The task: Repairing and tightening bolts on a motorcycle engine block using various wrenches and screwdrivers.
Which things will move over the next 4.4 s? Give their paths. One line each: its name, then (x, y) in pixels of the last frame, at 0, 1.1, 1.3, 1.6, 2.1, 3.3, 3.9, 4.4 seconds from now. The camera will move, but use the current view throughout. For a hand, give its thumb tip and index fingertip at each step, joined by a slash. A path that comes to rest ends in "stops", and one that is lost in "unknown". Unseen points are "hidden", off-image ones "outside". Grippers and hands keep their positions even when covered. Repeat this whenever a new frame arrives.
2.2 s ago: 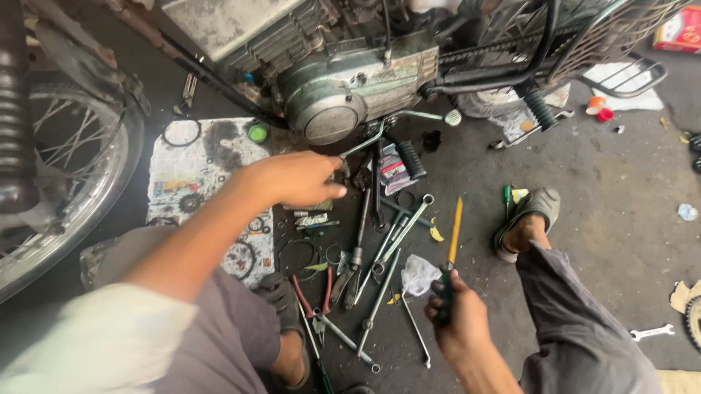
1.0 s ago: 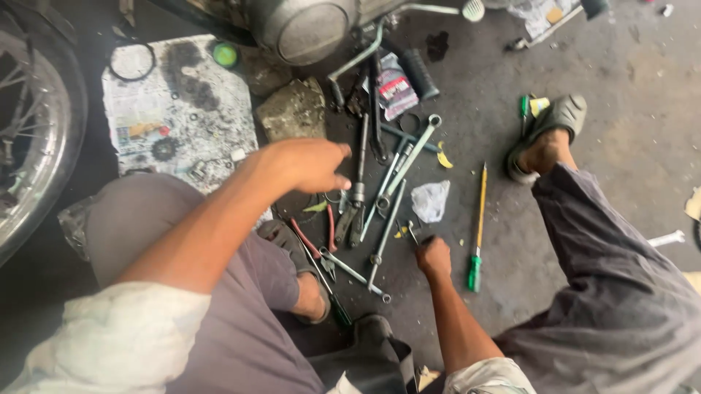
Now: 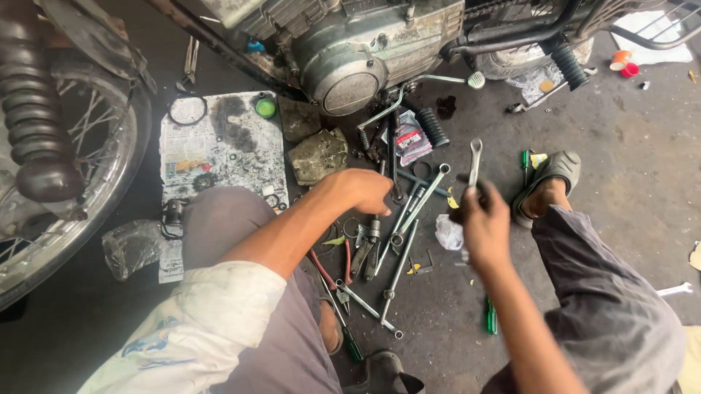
silver offset ring wrench: (472, 195) (478, 176) (455, 160) (428, 121) (426, 125) (425, 171) (412, 128) (418, 128)
left hand: (385, 215)/(377, 198) (425, 185)/(415, 157) (431, 133)/(425, 124) (418, 92)/(418, 94) (420, 90)/(419, 84) (426, 129)/(430, 115) (412, 130)/(399, 117) (402, 129)/(389, 123)
right hand: (468, 189)/(466, 179) (469, 180)/(461, 175) (449, 166)/(446, 172) (422, 125)/(423, 125) (423, 141)/(427, 144) (419, 186)/(411, 181) (408, 137)/(408, 138) (419, 141)/(425, 124)

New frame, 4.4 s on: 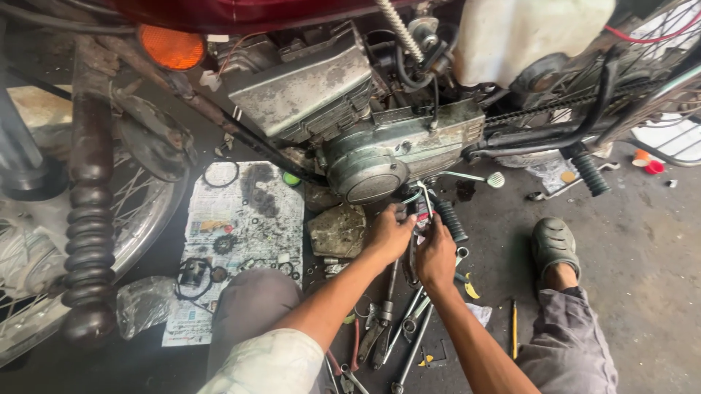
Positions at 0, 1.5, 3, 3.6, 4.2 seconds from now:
silver offset ring wrench: (430, 219) (437, 212) (433, 215) (431, 216) (457, 205)
left hand: (415, 216)/(402, 208) (422, 207)/(401, 188) stops
right hand: (431, 229)/(436, 212) (440, 226)/(438, 213) (432, 224)/(435, 212) (433, 228)/(436, 209) (460, 199)/(464, 216)

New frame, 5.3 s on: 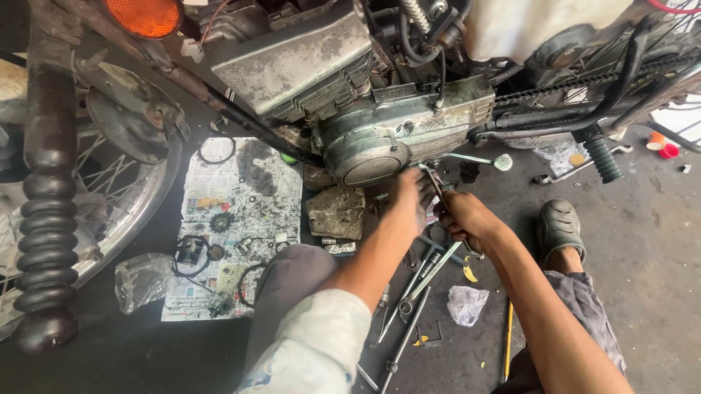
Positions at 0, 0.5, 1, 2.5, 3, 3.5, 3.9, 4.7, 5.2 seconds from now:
silver offset ring wrench: (447, 208) (444, 209) (441, 206) (460, 179) (456, 175) (444, 198) (418, 208) (439, 207) (439, 203)
left hand: (416, 171)/(427, 174) (400, 165)/(419, 166) (397, 161)/(420, 157) (396, 166)/(425, 163) (398, 166)/(424, 161) (400, 167)/(420, 163) (400, 165)/(413, 164) (406, 171)/(428, 172) (399, 167)/(426, 166)
right hand: (447, 193)/(442, 212) (453, 216)/(447, 225) (455, 208)/(441, 209) (455, 184)/(467, 177) (453, 180)/(463, 182) (445, 204)/(451, 198) (418, 237)/(430, 218) (439, 223)/(441, 228) (441, 220)/(446, 220)

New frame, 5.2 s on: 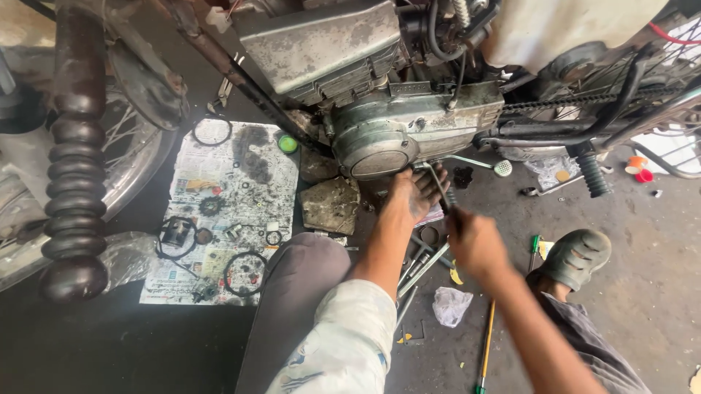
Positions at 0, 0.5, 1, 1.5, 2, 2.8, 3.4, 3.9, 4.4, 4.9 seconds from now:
silver offset ring wrench: (447, 205) (463, 185) (446, 209) (439, 209) (452, 205) (434, 208) (434, 209) (438, 211) (456, 202) (456, 208)
right hand: (448, 221)/(452, 222) (460, 193)/(476, 204) (442, 223)/(447, 222) (433, 228)/(437, 225) (454, 209)/(460, 215) (426, 227)/(432, 226) (428, 226)/(432, 227) (438, 219)/(441, 226) (454, 211)/(463, 224) (455, 213)/(462, 203)

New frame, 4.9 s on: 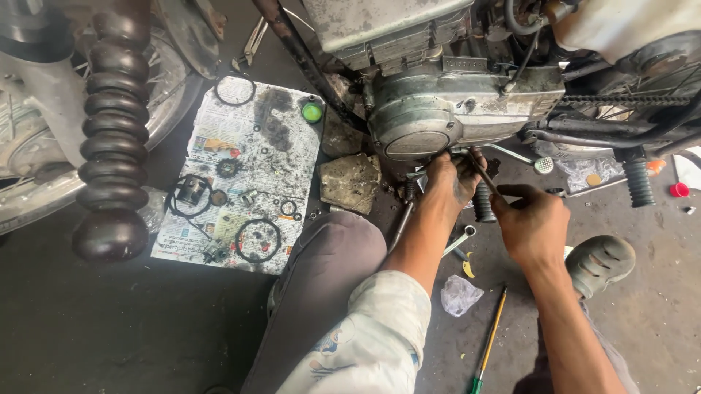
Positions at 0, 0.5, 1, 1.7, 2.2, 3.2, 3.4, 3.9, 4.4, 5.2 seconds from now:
silver offset ring wrench: (495, 190) (513, 169) (504, 184) (470, 190) (471, 192) (490, 182) (498, 181) (471, 193) (473, 195) (511, 157)
right hand: (495, 196)/(502, 186) (513, 171)/(524, 162) (501, 191)/(512, 190) (459, 218)/(472, 209) (464, 215)/(472, 207) (491, 185)/(499, 196) (499, 186)/(507, 194) (469, 207)/(474, 212) (471, 206)/(476, 213) (517, 169)/(520, 162)

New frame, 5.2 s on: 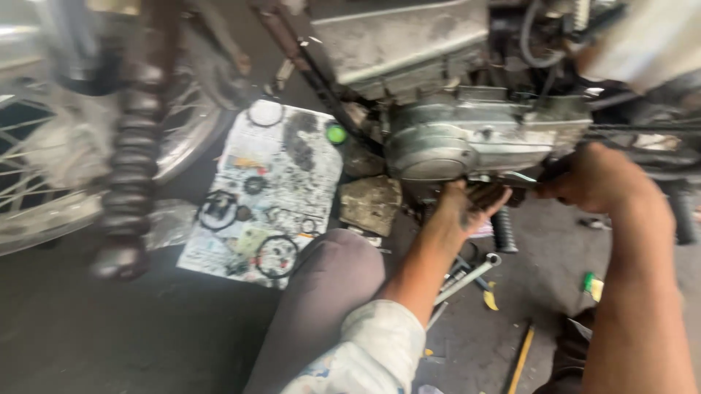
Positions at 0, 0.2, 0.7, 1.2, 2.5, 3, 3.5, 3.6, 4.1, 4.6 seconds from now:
silver offset ring wrench: (537, 187) (533, 204) (489, 222) (497, 224) (496, 220) (507, 226) (525, 212) (526, 213) (504, 220) (505, 224)
right hand: (543, 201)/(547, 193) (531, 214)/(547, 206) (488, 240)/(492, 232) (497, 233)/(499, 238) (494, 236)/(497, 239) (505, 230)/(507, 233) (522, 217)/(536, 226) (526, 219)/(534, 230) (503, 231)/(502, 245) (503, 232)/(503, 237)

